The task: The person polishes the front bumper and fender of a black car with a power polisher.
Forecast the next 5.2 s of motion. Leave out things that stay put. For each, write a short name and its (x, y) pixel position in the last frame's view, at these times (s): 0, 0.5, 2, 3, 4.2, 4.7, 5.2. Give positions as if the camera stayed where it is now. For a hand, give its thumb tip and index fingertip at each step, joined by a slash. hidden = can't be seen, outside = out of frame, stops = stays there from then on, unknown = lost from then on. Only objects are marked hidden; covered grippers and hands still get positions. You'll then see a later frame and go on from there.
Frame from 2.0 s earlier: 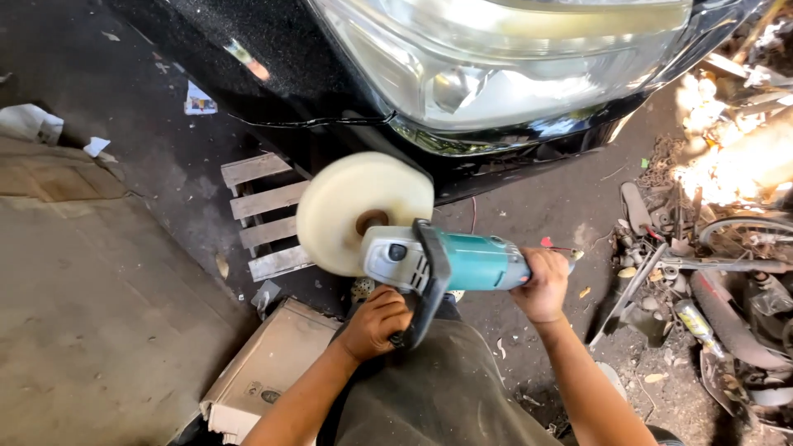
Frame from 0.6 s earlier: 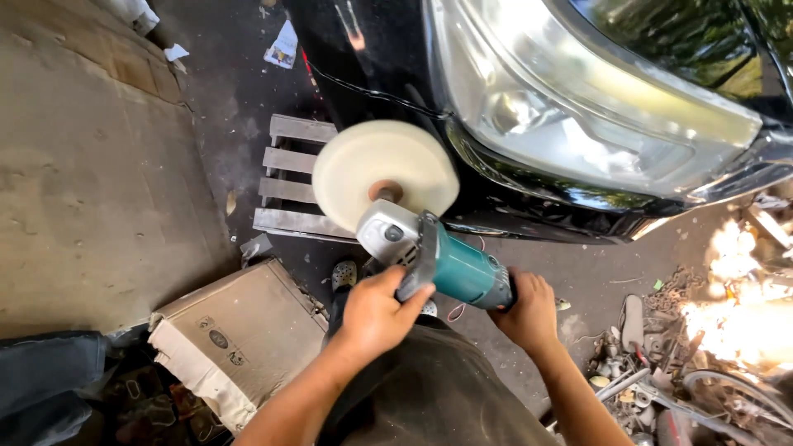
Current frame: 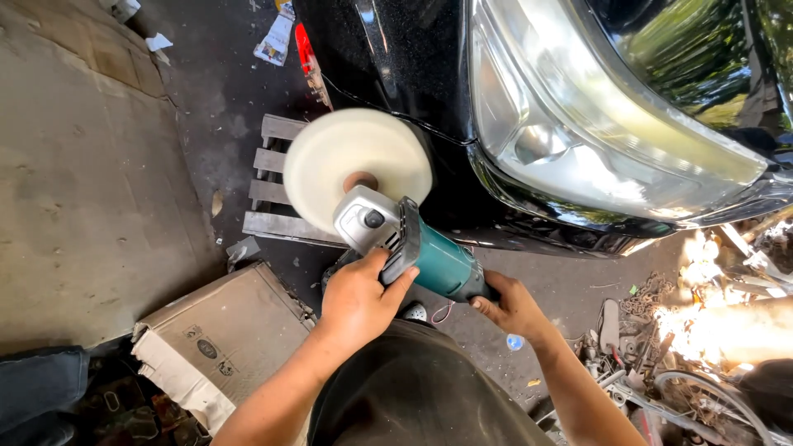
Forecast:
teal power polisher with foam pad: (396, 238) (397, 232) (375, 225) (328, 210) (305, 173) (339, 227) (334, 208)
left hand: (414, 271)/(391, 269) (422, 278)/(396, 272) (387, 268)/(365, 261) (301, 223)/(294, 218) (274, 185)/(266, 186) (318, 233)/(314, 245) (313, 218)/(301, 229)
right hand: (470, 304)/(477, 284) (461, 317)/(466, 286) (430, 302)/(434, 285) (410, 297)/(428, 278) (383, 251)/(402, 235) (408, 280)/(422, 263) (402, 268)/(413, 248)

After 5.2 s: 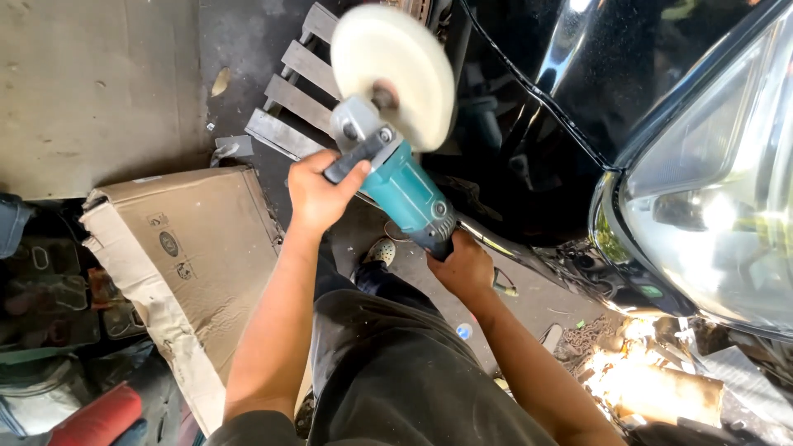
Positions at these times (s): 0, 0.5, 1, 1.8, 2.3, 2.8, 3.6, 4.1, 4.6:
teal power polisher with foam pad: (387, 161) (399, 218) (413, 191) (416, 211) (413, 138) (425, 175) (452, 212) (423, 238) (416, 189)
left hand: (367, 166)/(346, 172) (387, 220)/(373, 230) (415, 206)/(389, 215) (415, 222)/(392, 232) (437, 143)/(398, 159) (463, 212)/(426, 220) (491, 251)/(461, 262) (419, 245)/(403, 258) (425, 209)/(397, 225)
right hand: (428, 252)/(446, 234) (453, 293)/(471, 275) (457, 280)/(471, 252) (473, 315)/(474, 271) (458, 265)/(464, 230) (456, 295)/(467, 266) (497, 302)/(501, 272) (492, 305)/(493, 282) (470, 281)/(480, 256)

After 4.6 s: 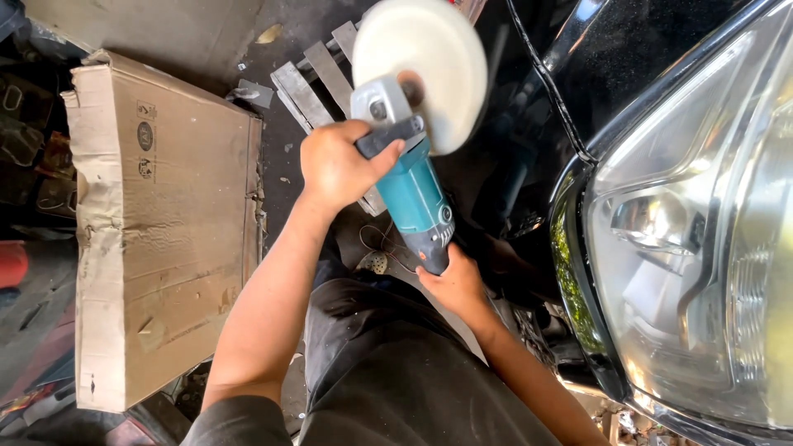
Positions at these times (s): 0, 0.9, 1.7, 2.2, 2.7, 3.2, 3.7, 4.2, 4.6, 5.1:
teal power polisher with foam pad: (400, 142) (385, 202) (432, 157) (397, 230) (414, 217) (424, 246) (396, 243) (414, 204) (395, 234) (393, 243)
left hand: (400, 147)/(367, 155) (376, 201)/(356, 209) (455, 181)/(418, 179) (393, 234)/(371, 243) (420, 237)/(390, 244) (427, 276)/(398, 283) (390, 246)/(372, 253) (408, 235)/(382, 237) (381, 246)/(366, 250) (390, 252)/(375, 257)
right hand: (418, 269)/(438, 251) (420, 303)/(434, 279) (427, 291)/(441, 263) (434, 317)/(445, 294) (436, 320)/(449, 295) (455, 342)/(463, 315) (437, 332)/(446, 309) (430, 296)/(444, 277) (429, 308)/(440, 288) (430, 318)/(436, 300)

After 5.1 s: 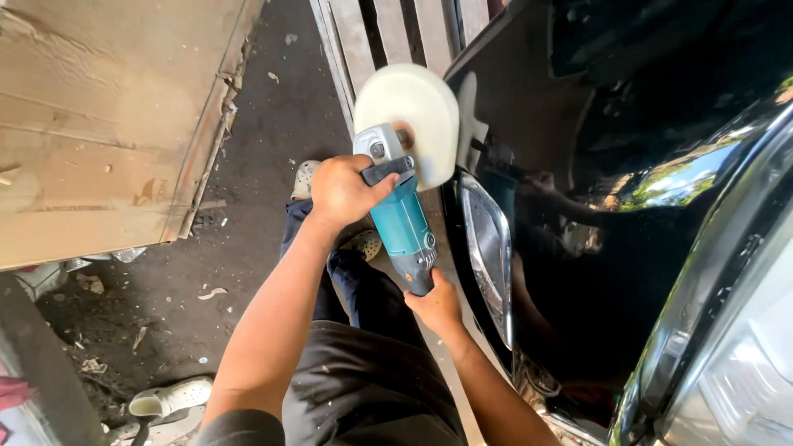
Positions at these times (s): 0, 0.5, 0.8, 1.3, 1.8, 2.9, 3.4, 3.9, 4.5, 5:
teal power polisher with foam pad: (395, 176) (397, 171) (403, 218) (407, 229) (412, 266) (377, 128) (377, 102) (388, 69) (385, 85) (423, 19)
left hand: (394, 180)/(369, 182) (415, 179)/(390, 180) (433, 234)/(408, 237) (445, 249)/(419, 252) (460, 294)/(430, 294) (373, 121)/(352, 124) (373, 91)/(355, 90) (377, 56)/(360, 54) (371, 69)/(357, 66) (400, 1)/outside
right hand: (406, 289)/(419, 271) (412, 286)/(424, 269) (423, 337)/(429, 317) (427, 346)/(431, 321) (434, 375)/(437, 354) (390, 238)/(404, 223) (374, 221)/(391, 211) (383, 189)/(401, 178) (375, 200)/(393, 194) (388, 166)/(412, 156)

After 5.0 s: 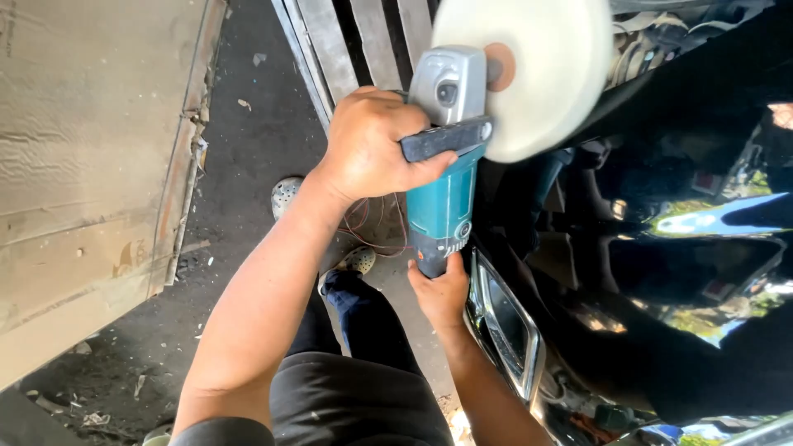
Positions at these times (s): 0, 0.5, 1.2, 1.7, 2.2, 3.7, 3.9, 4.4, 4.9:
teal power polisher with foam pad: (452, 134) (405, 190) (499, 250) (430, 285) (462, 365) (473, 413) (480, 420) (524, 382) outside
left hand: (445, 159)/(410, 148) (399, 204)/(373, 207) (527, 342)/(489, 340) (433, 316)/(409, 320) outside outside outside outside outside
right hand: (411, 260)/(434, 246) (403, 299)/(416, 284) (439, 340)/(459, 325) (430, 373)/(445, 352) (450, 413)/(466, 393) outside/(484, 435) outside/(484, 431) (467, 417)/(486, 392) outside

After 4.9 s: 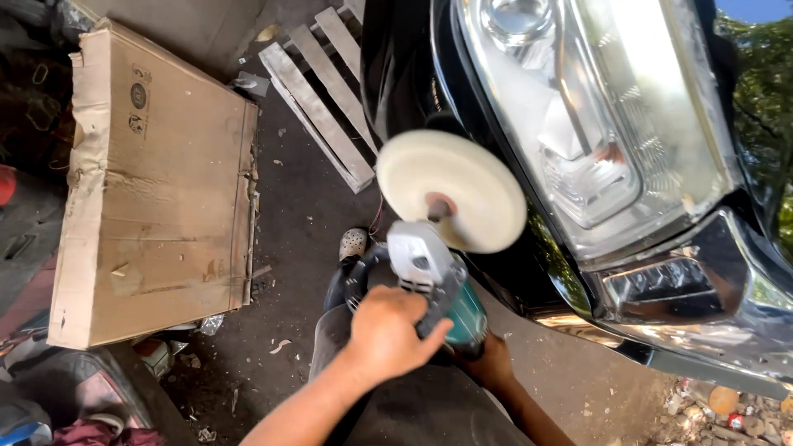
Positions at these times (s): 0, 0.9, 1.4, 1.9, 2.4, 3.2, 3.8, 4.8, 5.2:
teal power polisher with foam pad: (436, 266) (333, 149) (398, 266) (461, 339) (331, 188) (462, 350) (398, 283) (430, 324) (382, 252)
left hand: (447, 327)/(416, 325) (368, 173)/(329, 176) (437, 372)/(423, 342) (424, 385)/(453, 370) (230, 188)/(261, 189) (446, 379)/(454, 359) (359, 301)/(371, 280) (413, 328)/(421, 309) (322, 265)/(335, 251)
right hand: (452, 352)/(466, 329) (368, 255)/(382, 233) (366, 328)/(367, 336) (360, 323)/(369, 323) (302, 245)/(321, 247) (359, 342)/(376, 355) (304, 294)/(327, 309) (324, 304)/(336, 326) (287, 288)/(312, 302)

